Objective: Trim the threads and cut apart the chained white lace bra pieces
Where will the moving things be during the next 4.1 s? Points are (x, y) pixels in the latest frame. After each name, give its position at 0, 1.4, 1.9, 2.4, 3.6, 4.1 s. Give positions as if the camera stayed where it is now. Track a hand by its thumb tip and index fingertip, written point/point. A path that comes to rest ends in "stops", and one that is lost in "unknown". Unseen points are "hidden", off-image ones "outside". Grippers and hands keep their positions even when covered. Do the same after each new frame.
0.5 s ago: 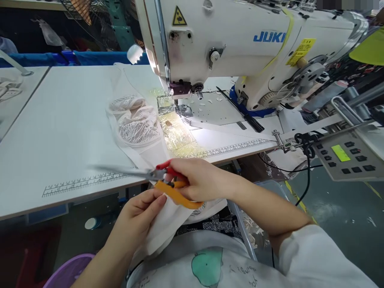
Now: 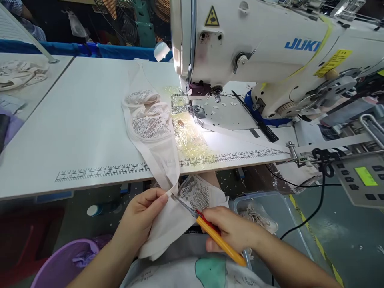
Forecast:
scissors with red and orange handles: (201, 218) (230, 189) (230, 190) (293, 200) (313, 230) (247, 220)
white lace bra piece: (183, 210) (190, 213) (215, 202) (202, 203) (184, 220) (179, 215)
left hand: (173, 196)/(168, 206) (188, 206)/(190, 193) unknown
right hand: (198, 256)/(214, 232) (207, 214)/(211, 199) (223, 199)/(237, 204) (263, 198)/(266, 199) (265, 219)/(267, 224) (231, 218)/(236, 223)

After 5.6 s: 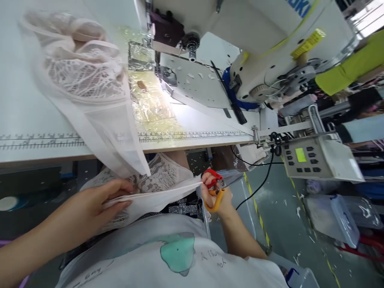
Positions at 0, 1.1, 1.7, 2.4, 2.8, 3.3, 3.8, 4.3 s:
scissors with red and orange handles: (217, 187) (158, 206) (178, 213) (177, 205) (195, 189) (201, 188) (185, 196) (182, 198)
white lace bra piece: (147, 192) (135, 204) (126, 208) (117, 205) (112, 206) (103, 208) (120, 209) (128, 211)
left hand: (127, 197)/(130, 196) (137, 221)/(132, 218) (89, 223)/(80, 238) (133, 200)/(131, 208) (160, 198)/(157, 207) (170, 194)/(173, 195) (162, 192)/(151, 205) (160, 187)/(144, 196)
right hand: (201, 185)/(204, 187) (143, 218)/(160, 215) (157, 217)/(162, 216) (162, 218)/(166, 208) (173, 201)/(173, 191) (174, 194)/(181, 191) (191, 225)/(187, 210) (179, 229)/(187, 212)

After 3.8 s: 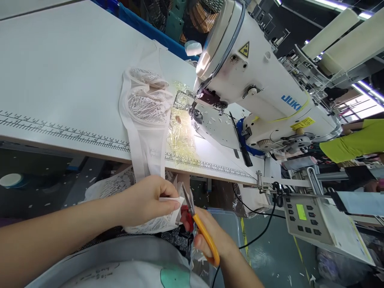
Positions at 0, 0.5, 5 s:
scissors with red and orange handles: (194, 216) (189, 218) (183, 204)
white lace bra piece: (147, 101) (147, 101) (135, 192)
left hand: (178, 205)/(166, 214) (177, 200)/(163, 204) unknown
right hand: (198, 242)/(190, 232) (185, 244)/(188, 235) (166, 211)/(175, 205)

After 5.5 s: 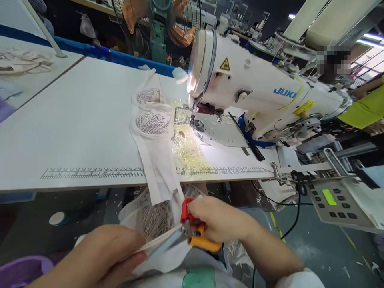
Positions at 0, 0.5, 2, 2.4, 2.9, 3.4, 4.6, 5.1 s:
scissors with red and orange handles: (188, 230) (171, 218) (173, 199) (195, 244) (186, 237) (218, 220) (186, 227) (206, 239)
white lace bra piece: (159, 232) (152, 235) (175, 232) (180, 224) (178, 227) (175, 225) (176, 221) (173, 222)
right hand: (197, 235)/(197, 235) (176, 226)/(179, 220) (177, 215)/(182, 203) (195, 275)/(208, 250) (178, 271)/(197, 249) (198, 234)/(203, 220) (183, 247)/(186, 238) (193, 235)/(199, 236)

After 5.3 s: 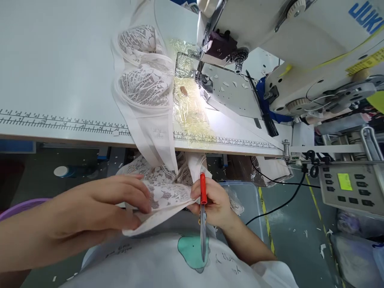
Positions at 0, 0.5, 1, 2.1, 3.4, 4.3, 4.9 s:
scissors with red and orange handles: (203, 207) (206, 215) (205, 211) (220, 184) (196, 196) (183, 212) (183, 208)
white lace bra piece: (162, 196) (166, 194) (161, 198) (143, 191) (152, 204) (142, 217) (143, 214)
right hand: (187, 205)/(193, 203) (189, 207)/(193, 208) (190, 208)/(191, 209) (197, 190)/(200, 186) (196, 232)/(202, 208) (160, 219)/(176, 211) (165, 216)/(187, 213)

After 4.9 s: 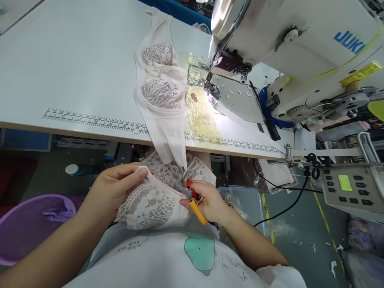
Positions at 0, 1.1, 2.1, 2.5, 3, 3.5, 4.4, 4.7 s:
scissors with red and orange handles: (193, 198) (213, 191) (195, 173) (203, 175) (217, 187) (220, 195) (217, 180) (218, 181)
white lace bra piece: (159, 200) (166, 192) (162, 186) (162, 186) (175, 187) (178, 188) (182, 179) (174, 173)
left hand: (151, 172)/(148, 173) (162, 176)/(152, 183) (152, 174)/(153, 177) (150, 176)/(152, 178) (151, 182)/(157, 188) (156, 188)/(157, 195) (180, 168)/(180, 170) (209, 179)/(206, 185)
right hand: (178, 204)/(197, 203) (206, 192)/(215, 194) (193, 177)/(198, 177) (195, 178)/(203, 180) (207, 188)/(208, 191) (214, 194)/(212, 195) (215, 182)/(221, 185) (214, 182)/(223, 185)

